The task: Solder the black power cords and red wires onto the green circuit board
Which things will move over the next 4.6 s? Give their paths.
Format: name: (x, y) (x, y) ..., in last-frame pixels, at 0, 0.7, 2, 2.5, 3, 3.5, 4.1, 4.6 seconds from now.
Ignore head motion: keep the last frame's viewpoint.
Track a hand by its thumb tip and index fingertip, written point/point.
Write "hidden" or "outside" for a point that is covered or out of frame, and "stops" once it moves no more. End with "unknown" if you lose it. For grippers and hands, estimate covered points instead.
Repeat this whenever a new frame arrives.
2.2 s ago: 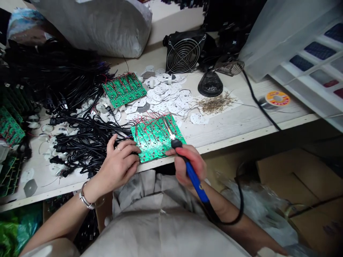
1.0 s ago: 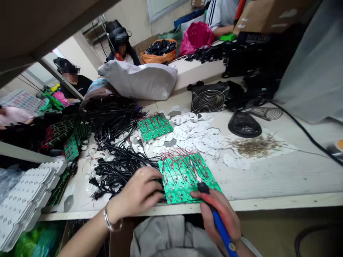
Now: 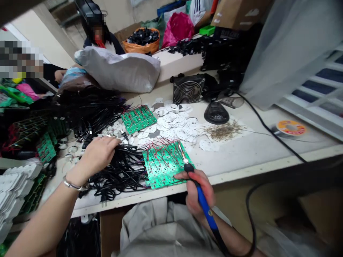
blue soldering iron: (202, 200) (231, 208) (229, 236) (230, 253) (225, 248) (223, 251) (231, 253) (232, 252)
black power cord: (116, 148) (135, 159) (124, 175) stops
left hand: (111, 147)/(117, 144) (174, 154)/(171, 157) (158, 182)/(158, 185) stops
right hand: (188, 182)/(189, 175) (214, 185)/(215, 178) (201, 207)/(195, 198) (201, 218)/(191, 215) (194, 211)/(187, 212) (192, 213)/(185, 212) (199, 212)/(190, 210) (200, 213)/(193, 212)

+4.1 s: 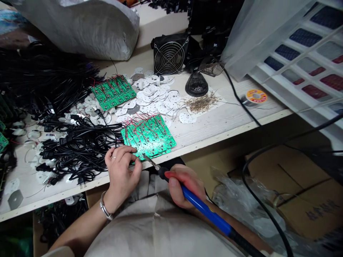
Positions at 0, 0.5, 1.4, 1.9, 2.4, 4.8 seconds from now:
left hand: (137, 158)/(137, 163) (137, 158)/(138, 162) (137, 160)/(138, 163) (138, 159)/(138, 163) (138, 160)/(139, 164) (79, 99)/(78, 99)
right hand: (173, 176)/(165, 175) (173, 176)/(167, 177) (176, 177)/(168, 176) (168, 180)/(163, 179) (169, 182)/(163, 181) unknown

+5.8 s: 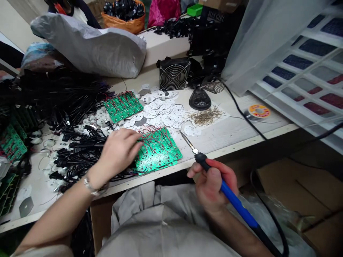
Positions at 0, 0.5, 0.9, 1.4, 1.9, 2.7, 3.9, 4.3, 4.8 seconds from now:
blue soldering iron: (227, 193) (216, 194) (204, 192) (166, 183) (169, 177) (204, 200) (194, 196) (196, 193) (197, 192)
black power cord: (99, 146) (108, 142) (103, 141) (103, 141) (101, 142) (103, 140) stops
left hand: (136, 143)/(138, 137) (147, 153)/(148, 155) (136, 156)/(136, 160) (137, 165)/(139, 167) (140, 162)/(141, 164) (138, 155)/(138, 160) stops
right hand: (209, 169)/(207, 162) (195, 173)/(193, 165) (182, 174)/(177, 167) (144, 165)/(143, 165) (144, 161)/(142, 161) (175, 174)/(168, 171) (170, 172)/(163, 171) (173, 172)/(167, 171) (172, 171)/(167, 171)

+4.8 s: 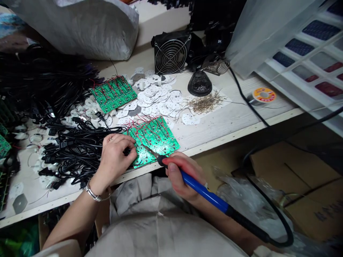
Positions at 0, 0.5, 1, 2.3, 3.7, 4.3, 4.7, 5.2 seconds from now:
blue soldering iron: (196, 186) (199, 188) (185, 190) (203, 188) (212, 183) (218, 187) (215, 185) (178, 178)
black power cord: hidden hidden hidden hidden (57, 65) (62, 65) (75, 87) (103, 135)
left hand: (133, 147)/(133, 152) (135, 148)/(135, 152) (134, 150)/(135, 154) (134, 150)/(135, 154) (76, 76)/(74, 73) (61, 64)/(60, 58) unknown
right hand: (169, 164)/(163, 165) (170, 163)/(165, 163) (162, 167)/(156, 169) (174, 164)/(168, 163) (193, 165)/(189, 162) (194, 165)/(190, 162) (189, 162)/(184, 158) (160, 160)/(155, 155)

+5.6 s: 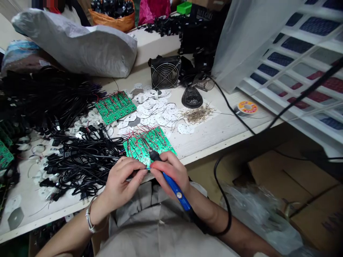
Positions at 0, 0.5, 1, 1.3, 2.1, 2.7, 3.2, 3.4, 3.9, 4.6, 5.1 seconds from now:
blue soldering iron: (173, 185) (183, 180) (189, 181) (181, 176) (172, 175) (181, 172) (178, 167) (175, 165) (175, 162) (195, 163) (190, 162)
black power cord: (106, 146) (98, 139) (99, 137) (100, 136) (100, 138) (100, 136) stops
left hand: (144, 170)/(146, 171) (130, 149)/(131, 151) (130, 147)/(130, 151) stops
right hand: (153, 169)/(150, 168) (163, 162)/(159, 159) (167, 162)/(162, 161) (159, 159)/(155, 162) (152, 159)/(149, 160) (160, 155)/(156, 158) (156, 152)/(153, 156) (154, 151)/(150, 155) (153, 149)/(149, 152) (175, 147)/(168, 147) (176, 147)/(172, 143)

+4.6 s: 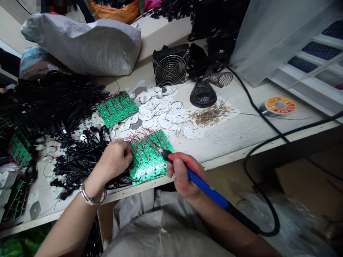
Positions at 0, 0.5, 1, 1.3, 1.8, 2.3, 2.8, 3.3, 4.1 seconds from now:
blue soldering iron: (198, 182) (193, 179) (192, 180) (192, 179) (196, 181) (187, 178) (187, 180) (181, 187) (174, 205)
black power cord: (100, 141) (100, 141) (100, 141) (100, 142) (90, 141) hidden hidden hidden hidden
black power cord: hidden hidden hidden hidden hidden (89, 95) (83, 89) (82, 152) (98, 170)
left hand: (127, 154)/(130, 158) (128, 153)/(130, 157) (128, 153)/(130, 157) (128, 154)/(130, 157) (127, 144)/(125, 147) (91, 96)/(93, 94) (74, 74)/(80, 81) (116, 174)/(120, 171) (141, 187)/(146, 188)
right hand: (175, 160)/(168, 159) (177, 159)/(172, 154) (175, 159)/(171, 155) (175, 159)/(171, 155) (177, 158)/(172, 154) (173, 159)/(169, 155) (171, 160)/(168, 156) (164, 167)/(159, 161) (152, 186)/(149, 187)

